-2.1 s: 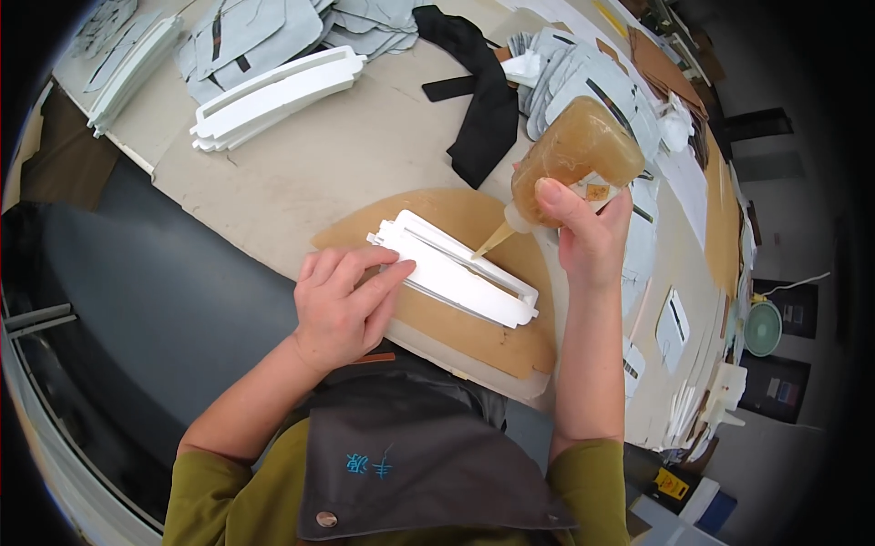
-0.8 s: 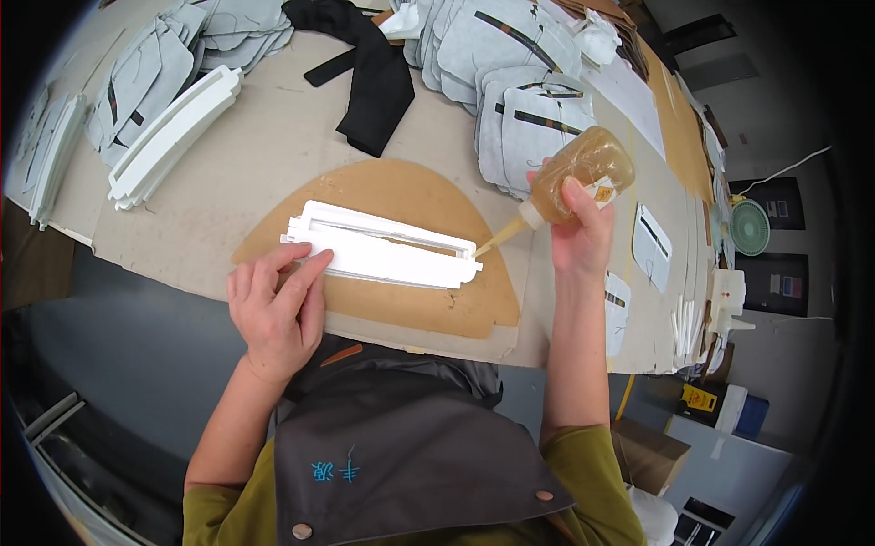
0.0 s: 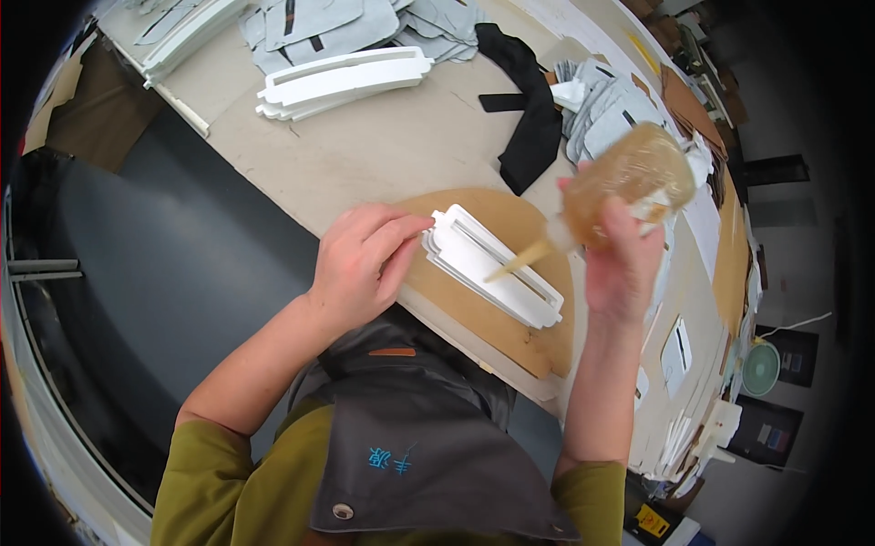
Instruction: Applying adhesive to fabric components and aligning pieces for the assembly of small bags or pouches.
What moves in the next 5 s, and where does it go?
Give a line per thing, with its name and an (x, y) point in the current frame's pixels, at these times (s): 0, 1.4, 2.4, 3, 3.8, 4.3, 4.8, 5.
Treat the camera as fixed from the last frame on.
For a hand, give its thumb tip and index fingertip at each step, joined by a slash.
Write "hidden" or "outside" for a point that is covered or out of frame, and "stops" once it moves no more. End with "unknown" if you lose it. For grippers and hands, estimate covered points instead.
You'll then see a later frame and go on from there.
amber glue squeeze bottle: (622, 187) (575, 182) (705, 319) (646, 436) stops
white slotted reinforcement strip: (494, 266) (494, 266) (494, 266) (495, 271) (511, 283) (532, 294) outside (551, 30)
left hand: (410, 239)/(423, 223) (416, 246)/(433, 239) (398, 236)/(404, 211) (490, 311)/(517, 296) (506, 295)/(512, 293) (515, 292)/(530, 286) outside (635, 108)/(643, 99)
right hand: (608, 207)/(611, 157) (538, 207)/(555, 164) (705, 331)/(707, 294) (636, 436)/(650, 431) (508, 369)/(519, 336) (508, 350)/(524, 315) (512, 343)/(521, 317) (586, 338)/(613, 322)

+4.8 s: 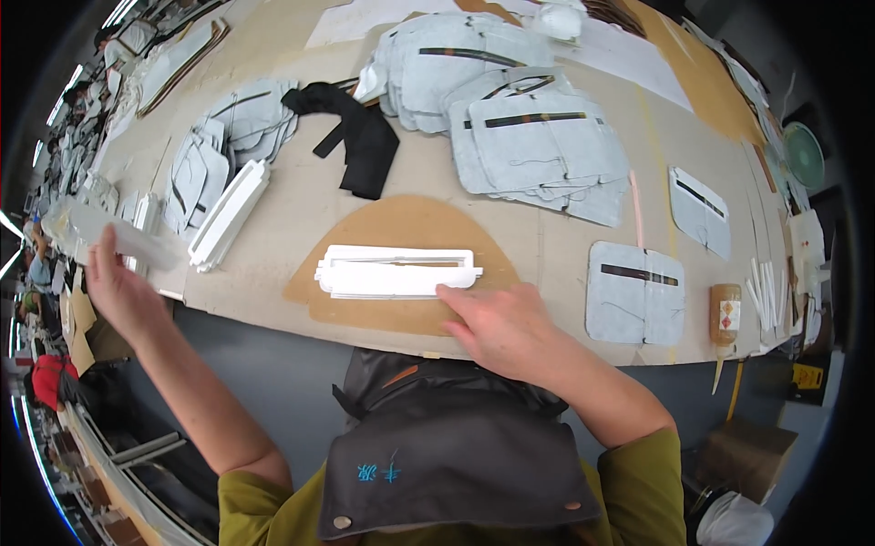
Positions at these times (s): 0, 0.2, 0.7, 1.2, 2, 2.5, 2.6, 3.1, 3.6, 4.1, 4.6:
white slotted reinforcement strip: (120, 236) (199, 155) (632, 289) (640, 274) (615, 271) (620, 271) (621, 271) (621, 271) (619, 272) (615, 273) (635, 271)
left hand: (107, 232)/(109, 227) (254, 132)/(238, 132) (633, 298)/(626, 284) (604, 236)/(586, 235) (586, 251)/(575, 252) (586, 248)/(572, 249) (585, 249)/(572, 251) (584, 250)/(572, 252) (580, 251)/(573, 253) (573, 255)/(572, 237) (624, 290)/(640, 270)
right hand: (450, 323)/(445, 296) (497, 279)/(511, 245) (643, 311)/(657, 293) (685, 287)/(684, 280) (656, 269)/(659, 262) (658, 271)/(662, 267) (658, 272)/(663, 270) (657, 271)/(661, 269) (656, 271)/(661, 269) (654, 271)/(658, 268) (668, 269)/(677, 260)

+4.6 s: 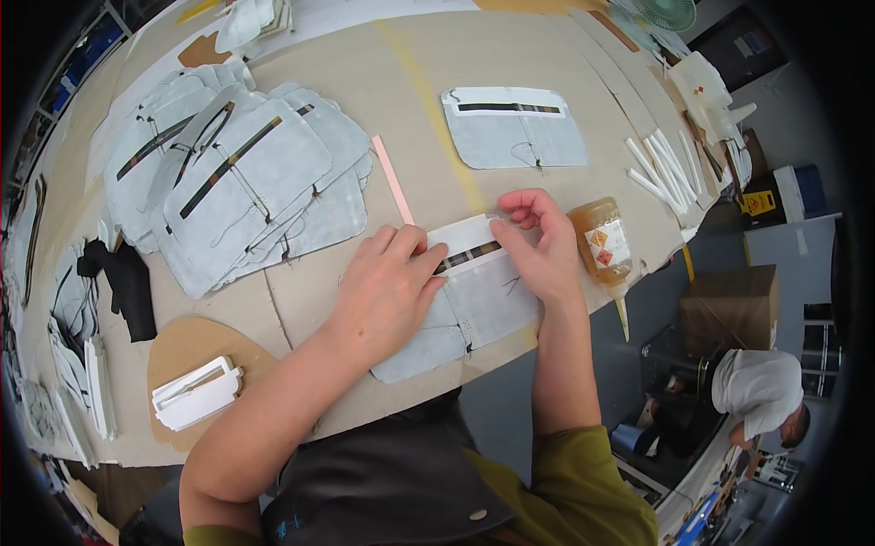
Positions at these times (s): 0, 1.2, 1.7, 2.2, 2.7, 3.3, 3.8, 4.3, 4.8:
white slotted reinforcement strip: (454, 246) (423, 262) (424, 263) (427, 264) (424, 263) (429, 262) (430, 262) (426, 263) (419, 264)
left hand: (436, 285)/(444, 253) (355, 317)/(346, 265) (366, 317)/(358, 273) (361, 321)/(349, 278) (360, 320)/(349, 274) (365, 316)/(350, 270) (365, 320)/(363, 279) (362, 319)/(359, 279) (363, 325)/(355, 301)
right hand: (497, 224)/(506, 205) (501, 226)/(504, 208) (500, 225)/(506, 210) (515, 223)/(516, 208) (496, 234)/(510, 224) stops

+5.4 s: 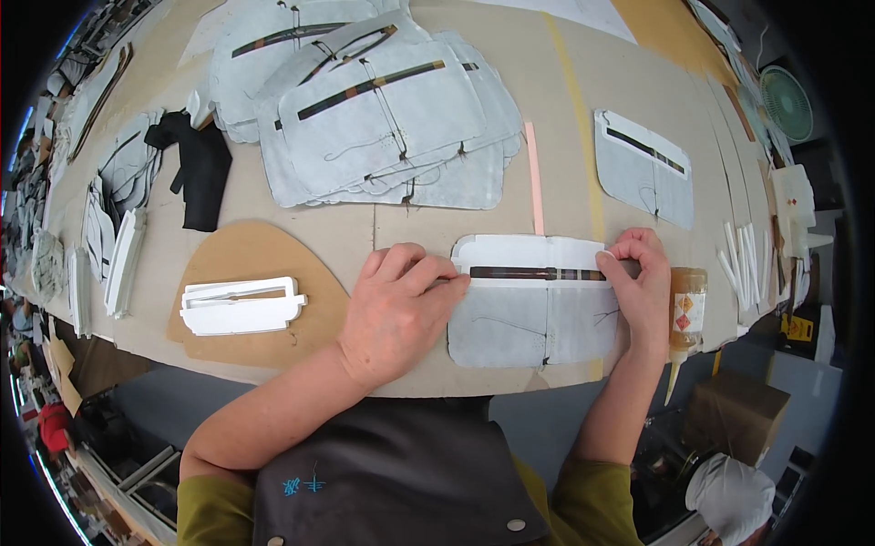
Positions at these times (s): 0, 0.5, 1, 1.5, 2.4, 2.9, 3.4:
white slotted reinforcement strip: (532, 261) (532, 258) (533, 260) (543, 255) (574, 256) stops
left hand: (449, 298)/(459, 283) (440, 283)/(471, 257) (442, 278)/(475, 251) (503, 287)/(540, 263) (550, 281)/(573, 264) (556, 279)/(584, 261) (553, 286)/(587, 266)

